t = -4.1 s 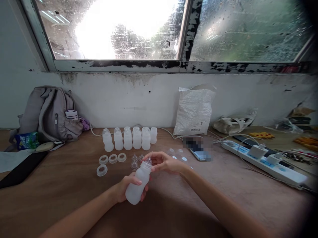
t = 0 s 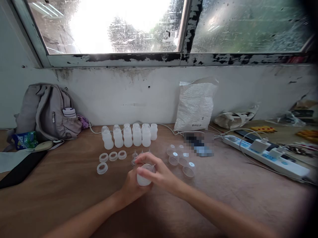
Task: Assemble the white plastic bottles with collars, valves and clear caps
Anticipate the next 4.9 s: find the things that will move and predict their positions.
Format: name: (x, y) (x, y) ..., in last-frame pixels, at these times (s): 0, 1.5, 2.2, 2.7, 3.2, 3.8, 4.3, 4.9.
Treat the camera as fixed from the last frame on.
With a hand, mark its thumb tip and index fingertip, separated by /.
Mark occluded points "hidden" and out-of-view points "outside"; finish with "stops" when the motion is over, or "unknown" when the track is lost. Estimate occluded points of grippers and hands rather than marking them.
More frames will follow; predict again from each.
white plastic baby bottle: (144, 179) (141, 178) (141, 181) (138, 176) (131, 163) (134, 167) (135, 172) (133, 174)
white collar with clear nipple: (148, 170) (145, 162) (148, 166) (143, 161) (145, 163) (148, 170) (150, 176) (148, 178)
clear dome cap: (189, 171) (147, 154) (152, 161) (145, 154) (150, 163) (154, 172) (156, 177) (153, 179)
left hand: (150, 181)/(147, 167) (152, 179)/(150, 165) (152, 187)/(155, 175) (142, 164)/(140, 153) (127, 157)/(128, 156) (131, 158)/(131, 160) (133, 162)/(133, 164) (130, 165)/(132, 164)
right hand: (141, 167)/(138, 162) (148, 160)/(147, 148) (151, 167)/(153, 153) (144, 161)/(147, 147) (148, 158)/(150, 160) (149, 160)/(147, 162) (150, 155)/(150, 167) (148, 160)/(149, 171)

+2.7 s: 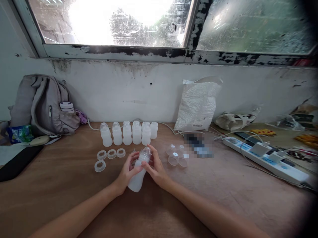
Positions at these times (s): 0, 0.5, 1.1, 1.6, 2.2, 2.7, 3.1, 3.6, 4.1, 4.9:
white plastic baby bottle: (138, 176) (130, 162) (133, 166) (134, 171) (132, 174) (130, 183) (133, 168) (147, 175) (145, 173) (134, 162)
white collar with clear nipple: (143, 161) (144, 162) (147, 170) (149, 176) (147, 178) (148, 184) (146, 176) (148, 160) (145, 163) (133, 144)
clear dome cap: (146, 154) (150, 163) (154, 172) (156, 178) (154, 180) (153, 184) (152, 180) (149, 154) (147, 158) (133, 139)
left hand: (142, 164)/(140, 152) (126, 155)/(127, 154) (131, 157)/(131, 158) (133, 161)/(133, 163) (130, 164)/(131, 163) (129, 180)/(130, 175) (119, 153)/(126, 154) (150, 182)/(148, 162) (146, 178)/(141, 159) (136, 144)/(138, 137)
right hand: (144, 160)/(148, 146) (148, 158)/(150, 159) (149, 159)/(147, 161) (150, 154)/(149, 167) (148, 160)/(148, 171) (149, 165)/(147, 174) (153, 156)/(146, 159) (152, 149)/(149, 149) (153, 156)/(144, 152) (147, 165)/(140, 157)

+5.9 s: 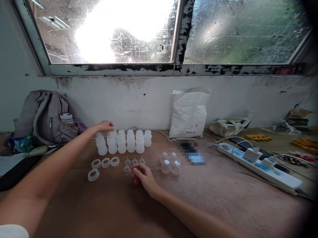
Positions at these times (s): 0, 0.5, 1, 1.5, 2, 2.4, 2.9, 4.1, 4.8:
white plastic collar ring: (93, 175) (93, 175) (94, 176) (124, 168) (124, 171) (124, 174) (127, 173) (129, 173) (130, 176)
clear silicone nipple valve: (127, 170) (127, 170) (126, 170) (128, 169) (126, 172) (126, 174) (128, 173) (131, 174) (131, 176)
left hand: (114, 130)/(114, 129) (113, 132)/(114, 132) (99, 178)/(99, 172) (128, 168)/(128, 163) (127, 174)/(130, 168) (127, 170)/(127, 169) (127, 165)/(126, 168) (128, 172)/(131, 169) (129, 174)/(132, 172)
right hand: (133, 168)/(132, 169) (131, 173)/(131, 175) (126, 186)/(123, 174) (128, 185)/(124, 180) (138, 177)/(130, 177) (138, 177)/(131, 175) (130, 175)/(128, 169) (133, 174)/(132, 172) (134, 175)/(132, 174)

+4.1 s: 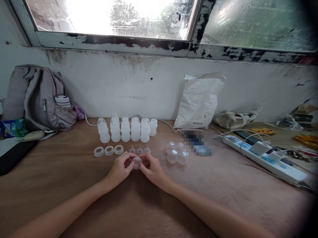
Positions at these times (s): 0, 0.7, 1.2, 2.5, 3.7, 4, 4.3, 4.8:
left hand: (134, 161)/(138, 158) (137, 164)/(138, 162) (133, 167)/(136, 161) (137, 164)/(137, 161) (135, 165)/(137, 163) (136, 168)/(138, 161) (136, 169)/(136, 166) (135, 168)/(135, 165)
right hand: (140, 164)/(139, 161) (142, 165)/(140, 163) (142, 168)/(139, 161) (140, 162)/(139, 163) (141, 166)/(141, 164) (143, 169)/(139, 163) (143, 169)/(140, 165) (140, 171)/(138, 166)

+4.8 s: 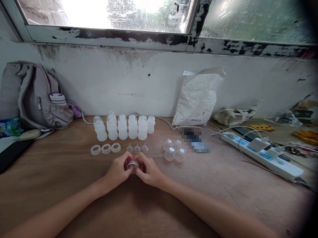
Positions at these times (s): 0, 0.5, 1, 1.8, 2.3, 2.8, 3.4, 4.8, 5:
white plastic collar ring: (133, 165) (129, 164) (127, 158) (138, 162) (137, 163) (137, 164) (149, 144) (143, 153) (144, 153)
clear silicone nipple valve: (133, 167) (129, 165) (127, 160) (137, 160) (137, 161) (138, 161) (150, 142) (145, 148) (146, 148)
white plastic baby bottle: (122, 118) (122, 118) (122, 118) (122, 118) (122, 118) (121, 115) hidden (138, 170) (138, 170)
left hand: (131, 165)/(131, 163) (129, 163)/(131, 160) (130, 157)/(129, 151) (132, 158)/(131, 153) (125, 103)/(124, 101) (121, 110)/(121, 108) unknown
right hand: (137, 169)/(134, 164) (134, 172)/(131, 164) (134, 172)/(131, 157) (140, 156)/(141, 157) (138, 157)/(139, 159) (138, 157)/(139, 159) (156, 139)/(153, 138) (148, 148)/(143, 146) (149, 149)/(144, 147)

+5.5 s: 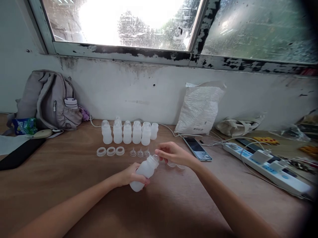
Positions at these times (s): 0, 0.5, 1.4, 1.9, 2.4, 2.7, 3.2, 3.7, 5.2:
white plastic collar ring: (153, 162) (153, 162) (152, 167) (156, 169) (154, 172) (154, 169) (142, 153) (146, 156) (157, 174)
clear silicone nipple valve: (156, 158) (156, 158) (155, 162) (157, 163) (157, 169) (156, 166) (143, 148) (148, 151) (161, 171)
white plastic baby bottle: (142, 176) (142, 175) (145, 188) (151, 197) (147, 180) (146, 176) (142, 167) (144, 170) (150, 178)
clear dome cap: (170, 151) (170, 151) (170, 151) (170, 151) (170, 151) (170, 151) (170, 151) (160, 139) (162, 170)
left hand: (149, 182)/(148, 179) (149, 182)/(148, 180) (150, 192)/(154, 190) (156, 202)/(162, 199) (153, 191)/(152, 182) (154, 181)/(151, 171) (152, 168)/(146, 165) (154, 173)/(148, 168) (155, 185)/(155, 172)
right hand: (157, 154)/(157, 156) (159, 156)/(158, 156) (150, 172)/(140, 162) (147, 171)/(145, 165) (146, 168)/(147, 166) (145, 164)/(145, 161) (166, 144)/(169, 144) (163, 138)/(161, 136) (151, 158)/(153, 171)

